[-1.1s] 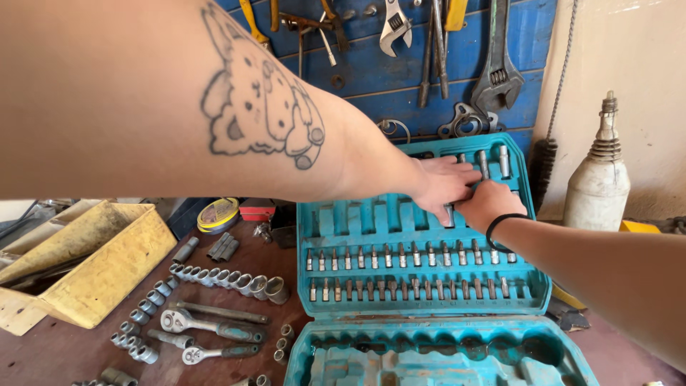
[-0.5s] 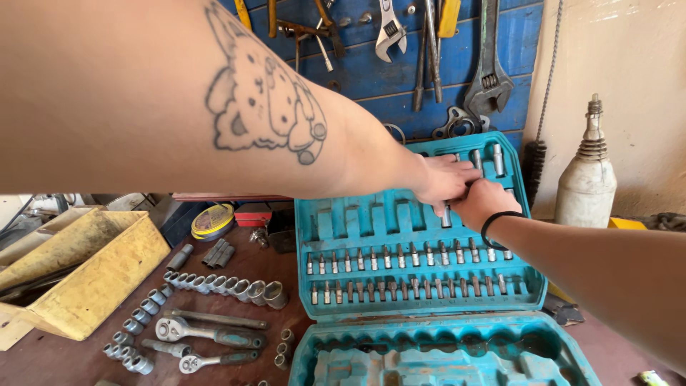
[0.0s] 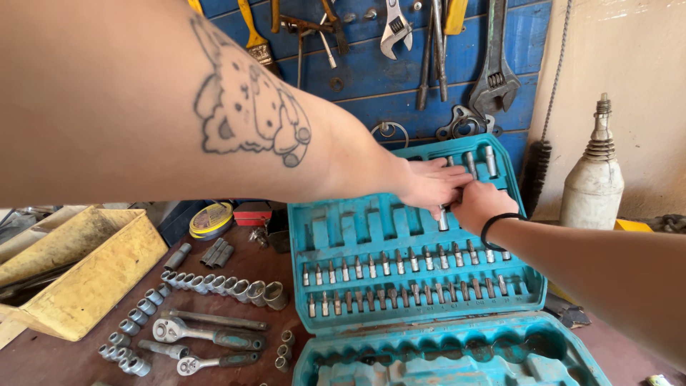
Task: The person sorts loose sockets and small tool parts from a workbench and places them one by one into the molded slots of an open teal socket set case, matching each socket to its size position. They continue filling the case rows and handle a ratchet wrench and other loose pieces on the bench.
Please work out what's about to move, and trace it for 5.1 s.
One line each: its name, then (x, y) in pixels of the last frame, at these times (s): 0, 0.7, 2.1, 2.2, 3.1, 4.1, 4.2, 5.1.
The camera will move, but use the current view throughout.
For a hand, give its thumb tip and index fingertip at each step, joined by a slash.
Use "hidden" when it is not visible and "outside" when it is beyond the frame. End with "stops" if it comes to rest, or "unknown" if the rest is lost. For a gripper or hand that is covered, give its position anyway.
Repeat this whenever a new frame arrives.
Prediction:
small steel socket: (443, 219) (443, 219) (454, 212) (453, 212) (404, 209) (216, 182) (216, 188) (242, 240)
small steel socket: hidden hidden (479, 214) (482, 206) (428, 196) (257, 167) (257, 176) (296, 238)
left hand: (434, 222)/(453, 199) (450, 218)/(465, 190) (458, 227)/(453, 207) (459, 227)/(452, 209) (412, 194)/(414, 195) (251, 179)/(252, 175) (250, 187)/(251, 184) (279, 235)/(279, 230)
right hand: (456, 203)/(466, 204) (466, 205)/(493, 199) (479, 221)/(487, 210) (476, 215)/(493, 208) (419, 207)/(423, 216) (254, 180)/(258, 184) (254, 187)/(259, 190) (288, 250)/(297, 254)

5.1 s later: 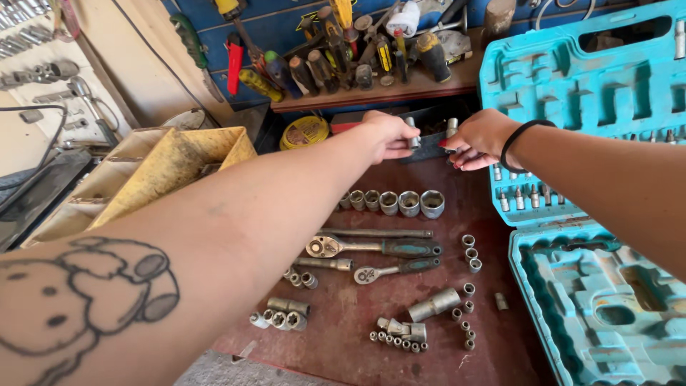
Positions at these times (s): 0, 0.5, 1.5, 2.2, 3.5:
small steel socket: (413, 133) (427, 148) (408, 174) (410, 179) hidden
small steel socket: (451, 131) (445, 143) (433, 174) (422, 180) hidden
left hand: (418, 132)/(414, 127) (432, 146)/(431, 141) (413, 168)/(406, 166) (410, 179)/(408, 173) (507, 94)/(509, 89)
right hand: (444, 146)/(450, 150) (438, 159)/(443, 160) (425, 167)/(434, 172) (421, 177)/(427, 187) (666, 79)/(653, 82)

